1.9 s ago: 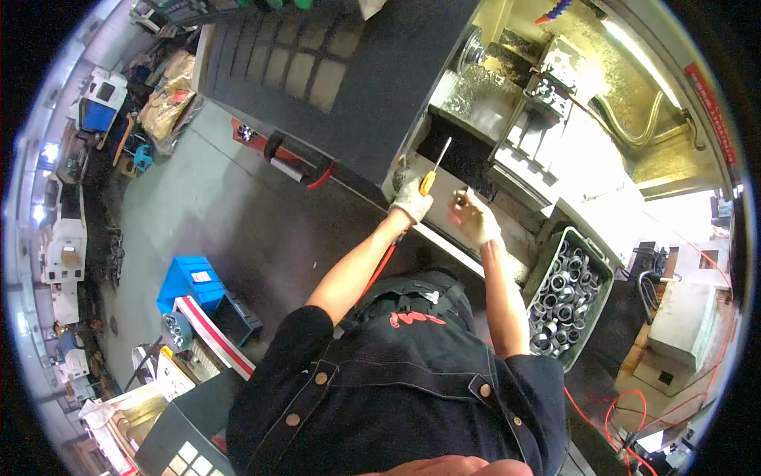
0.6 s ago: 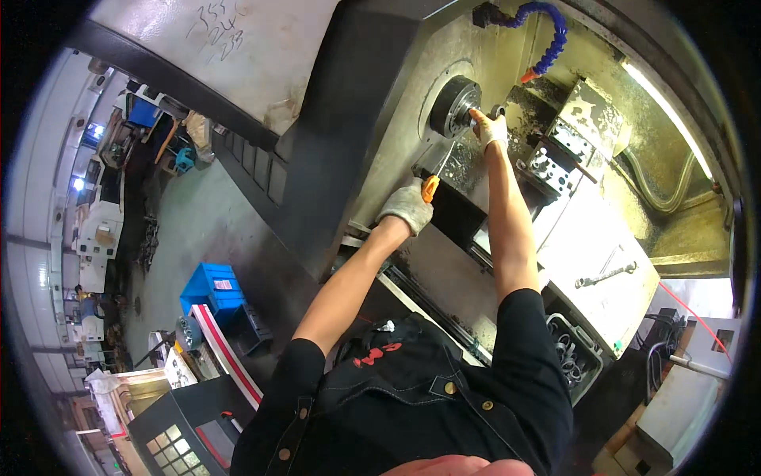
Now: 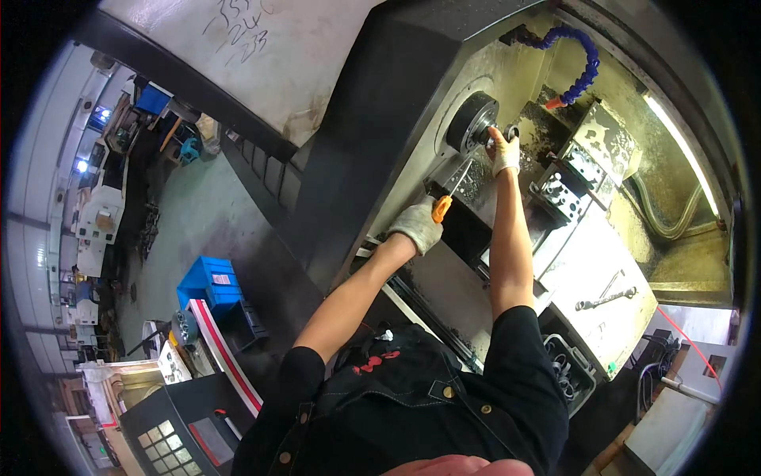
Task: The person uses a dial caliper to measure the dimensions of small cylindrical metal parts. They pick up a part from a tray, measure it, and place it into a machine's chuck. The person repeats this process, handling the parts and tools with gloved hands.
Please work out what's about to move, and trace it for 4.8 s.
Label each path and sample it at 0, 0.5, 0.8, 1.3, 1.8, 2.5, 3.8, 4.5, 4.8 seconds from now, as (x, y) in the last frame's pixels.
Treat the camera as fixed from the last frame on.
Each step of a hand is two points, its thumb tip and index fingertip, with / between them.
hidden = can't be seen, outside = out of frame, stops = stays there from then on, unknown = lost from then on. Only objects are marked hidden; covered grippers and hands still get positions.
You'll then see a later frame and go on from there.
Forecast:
orange air blow gun: (441, 208) (442, 212) (457, 192) (461, 193) (450, 210) (440, 232) (255, 178) (243, 182) (272, 173)
small metal ring: (511, 132) (514, 136) (499, 152) (493, 141) (501, 138) (498, 135) (491, 133) (489, 132) (488, 123)
small metal ring: (486, 137) (496, 151) (494, 166) (489, 163) (490, 159) hidden hidden hidden hidden
left hand: (437, 222)/(431, 202) (442, 225)/(438, 211) (450, 207)/(445, 196) (453, 206)/(447, 194) (444, 223)/(439, 211) (436, 246)/(430, 233) (256, 185)/(255, 157) (253, 184)/(243, 150) (285, 186)/(276, 161)
right hand: (488, 125)/(500, 128) (504, 135)/(503, 137) (503, 147)/(497, 150) (499, 145)/(494, 146) (493, 139)/(500, 133) (485, 139)/(496, 128) (497, 132)/(499, 134) (492, 137)/(497, 144) (492, 164)/(495, 158)

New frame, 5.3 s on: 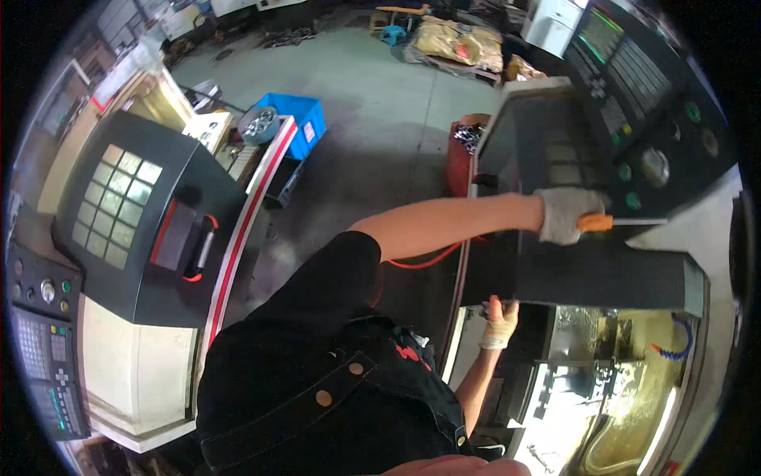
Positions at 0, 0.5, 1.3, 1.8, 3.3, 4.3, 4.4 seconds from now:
orange air blow gun: (594, 223) (365, 230) (305, 243) (277, 223) (224, 261) (177, 272) (176, 272)
dark sliding lathe door with grid window: (571, 244) (574, 276) (526, 271) hidden hidden hidden hidden
dark sliding lathe door with grid window: (137, 220) (137, 220) (137, 220) (137, 220) (111, 250) (93, 271) (93, 271)
small metal ring: hidden (477, 382) (362, 188) (299, 149) hidden (127, 242) (127, 243)
left hand: (575, 226)/(591, 219) (366, 240)/(376, 229) (304, 250)/(310, 238) (277, 230)/(277, 221) (227, 258)/(217, 255) (180, 271)/(174, 277) (179, 270)/(173, 276)
right hand: (494, 297)/(503, 289) (492, 372)/(504, 372) (374, 186)/(369, 179) (306, 136)/(294, 147) (176, 220)/(177, 232) (125, 258)/(128, 249) (126, 258)/(127, 248)

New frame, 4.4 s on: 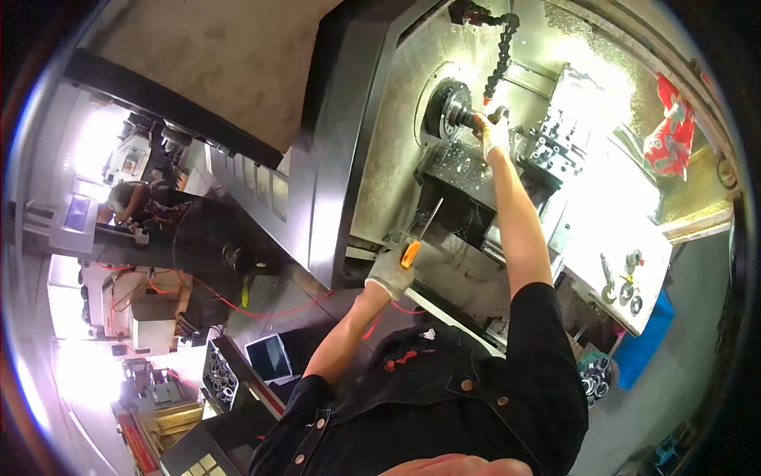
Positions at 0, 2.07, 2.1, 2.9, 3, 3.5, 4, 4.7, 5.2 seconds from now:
orange air blow gun: (410, 253) (433, 202) (433, 203) (429, 217) (427, 222) (426, 231) (428, 244) (424, 265) (431, 277)
small metal ring: (499, 114) (488, 124) (487, 123) (485, 120) (483, 119) (476, 119) stops
small metal ring: (471, 119) (481, 144) (481, 143) (480, 144) (480, 143) (479, 143) (466, 153) (457, 154) (456, 150)
left hand: (408, 263)/(408, 245) (432, 216)/(430, 200) (431, 216)/(429, 200) (426, 228)/(426, 214) (425, 234)/(425, 220) (425, 242)/(424, 226) (427, 255)/(427, 236) (423, 275)/(421, 256) (430, 288)/(428, 274)
right hand: (474, 115)/(494, 110) (480, 125)/(490, 121) (480, 124)/(489, 120) (474, 129)/(486, 116) (472, 131)/(485, 115) (472, 124)/(483, 116) (474, 134)/(472, 136) (466, 135)/(462, 137) (462, 132)/(459, 135)

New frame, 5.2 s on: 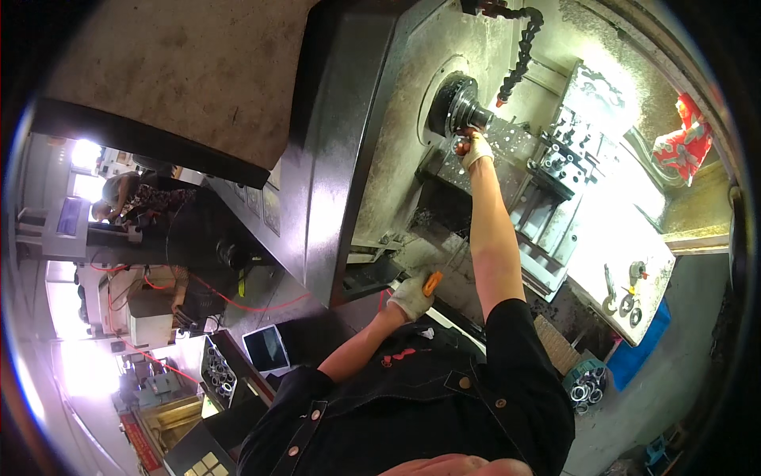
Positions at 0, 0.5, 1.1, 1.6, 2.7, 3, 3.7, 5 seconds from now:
orange air blow gun: (432, 282) (423, 294) (421, 298) (420, 300) (425, 268) (414, 263) (232, 245) (275, 195)
dark sliding lathe door with grid window: (309, 202) (309, 202) (309, 202) (309, 202) (309, 202) (309, 202) (309, 202) (287, 225)
small metal ring: (483, 119) (483, 119) (483, 119) (483, 119) (483, 119) (483, 119) (477, 119) (440, 159)
left hand: (430, 293)/(428, 278) (421, 304)/(422, 286) (420, 307)/(421, 290) (417, 309)/(419, 294) (425, 280)/(426, 261) (421, 273)/(420, 253) (238, 237)/(228, 212) (273, 205)/(271, 176)
right hand: (468, 128)/(464, 131) (479, 131)/(475, 133) (481, 126)/(480, 132) (484, 125)/(482, 129) (490, 140)/(502, 132) (484, 118)/(486, 114) (489, 116)/(490, 114) (367, 288)/(369, 262)

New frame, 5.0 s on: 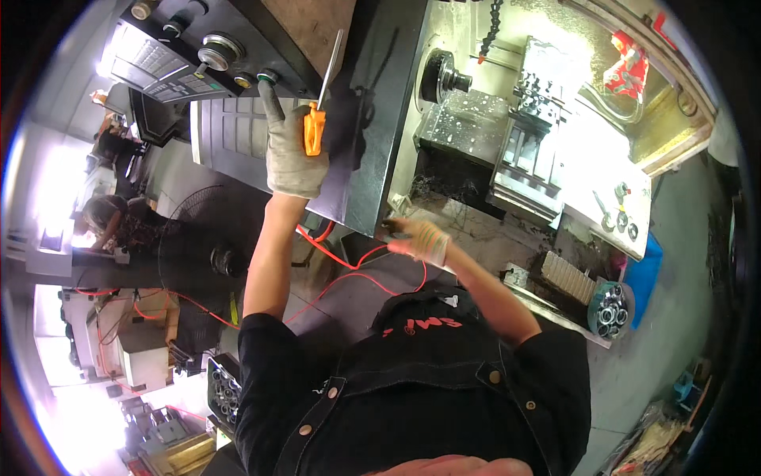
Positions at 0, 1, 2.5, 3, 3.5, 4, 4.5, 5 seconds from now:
orange air blow gun: (314, 129) (444, 324) (535, 397) (527, 393) (517, 380) (424, 303) (438, 301) (438, 301)
dark sliding lathe door with grid window: (327, 155) (428, 149) (483, 165) stops
small metal ring: hidden (486, 286) (576, 389) (567, 374) (565, 367) (542, 361) (525, 345) (501, 362)
left hand: (310, 140)/(312, 108) (444, 320)/(451, 306) (519, 389)/(525, 381) (513, 384)/(520, 373) (503, 375)/(511, 366) (429, 294)/(426, 276) (460, 340)/(460, 333) (507, 360)/(510, 361)
right hand: (395, 240)/(391, 217) (485, 295)/(495, 273) (588, 388)/(584, 380) (580, 370)/(572, 367) (578, 368)/(575, 361) (554, 353)/(549, 348) (517, 356)/(532, 325) (556, 342)/(569, 325)

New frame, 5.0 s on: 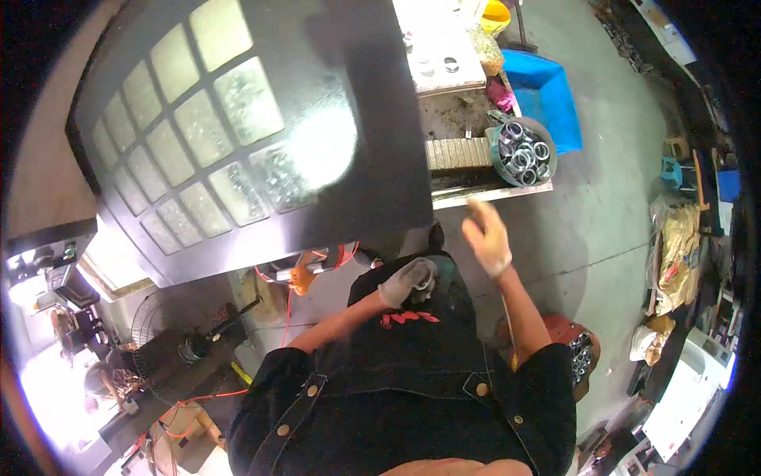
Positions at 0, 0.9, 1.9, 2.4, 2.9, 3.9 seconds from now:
small metal ring: (422, 281) (435, 264) (457, 273) (509, 319) (507, 308) (514, 312)
dial caliper: (502, 119) (479, 127) (499, 307) (557, 322) (547, 326) (559, 321)
left hand: (426, 275)/(433, 273) (427, 249)/(442, 257) (437, 252)/(468, 259) (504, 301)/(529, 295) (506, 285)/(523, 304) (518, 308)/(529, 291)
right hand: (459, 227)/(465, 200) (489, 154)/(488, 151) (491, 302)/(505, 299) (548, 315)/(571, 296) (534, 319)/(550, 312) (545, 318)/(557, 316)

